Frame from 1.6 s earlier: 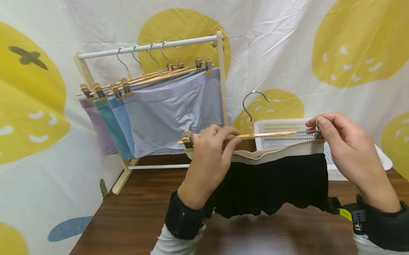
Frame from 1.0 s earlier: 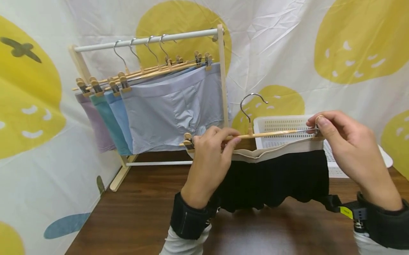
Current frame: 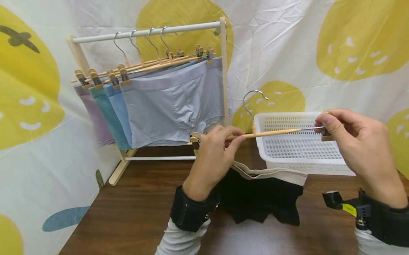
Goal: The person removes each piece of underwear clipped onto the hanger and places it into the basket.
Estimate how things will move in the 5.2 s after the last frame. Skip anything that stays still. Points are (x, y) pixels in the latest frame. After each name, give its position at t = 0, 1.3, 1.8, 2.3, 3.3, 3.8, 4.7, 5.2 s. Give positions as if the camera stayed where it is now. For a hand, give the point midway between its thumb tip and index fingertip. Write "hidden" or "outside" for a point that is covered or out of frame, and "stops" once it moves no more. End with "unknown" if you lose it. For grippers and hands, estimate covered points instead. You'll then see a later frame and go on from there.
black underwear with beige waistband: (259, 195) (245, 201) (238, 195) (238, 195) (242, 212) stops
wooden clip hanger: (254, 135) (272, 148) (284, 143) (293, 142) (293, 143) (292, 143) (277, 147) (269, 150)
left hand: (239, 136) (254, 146) (220, 121) (232, 133) (234, 136) (233, 136) (259, 139) (261, 148)
right hand: (307, 121) (265, 145) (276, 141) (285, 138) (286, 140) (285, 141) (271, 145) (263, 151)

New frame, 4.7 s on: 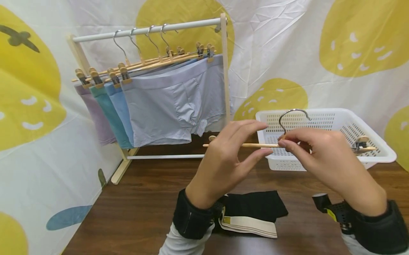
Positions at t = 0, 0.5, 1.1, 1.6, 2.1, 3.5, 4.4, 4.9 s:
black underwear with beige waistband: (246, 211) (246, 211) (246, 211) (246, 211) (233, 219) (223, 226) (281, 143) (309, 107)
wooden clip hanger: (279, 145) (271, 148) (245, 135) (228, 127) (234, 130) (234, 131) (227, 128) (225, 127)
left hand: (260, 137) (263, 146) (237, 137) (222, 129) (227, 131) (227, 132) (221, 129) (218, 128)
right hand: (272, 143) (265, 149) (263, 144) (228, 166) (210, 195) (223, 213) (274, 142) (305, 108)

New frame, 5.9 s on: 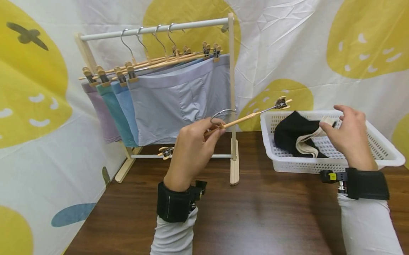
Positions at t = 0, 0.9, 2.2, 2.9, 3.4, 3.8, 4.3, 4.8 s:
wooden clip hanger: (225, 126) (212, 124) (196, 76) (215, 52) (217, 58) (214, 59) stops
left hand: (220, 128) (208, 125) (193, 82) (206, 63) (208, 67) (205, 69) (185, 50) (169, 67)
right hand: (316, 115) (304, 120) (301, 123) (301, 124) (302, 124) stops

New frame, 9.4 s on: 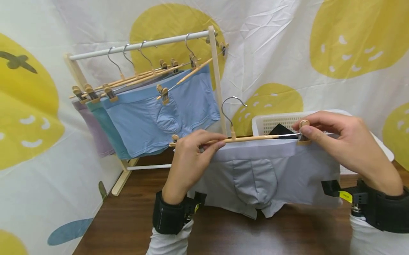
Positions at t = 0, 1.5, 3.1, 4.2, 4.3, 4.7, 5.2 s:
light gray underwear: (256, 176) (240, 213) (245, 219) (241, 211) stops
wooden clip hanger: (234, 140) (241, 142) (256, 151) (280, 144) stops
left hand: (221, 140) (228, 142) (241, 150) (225, 138) (226, 140) (227, 146) (225, 145)
right hand: (288, 129) (293, 130) (251, 148) (273, 140) stops

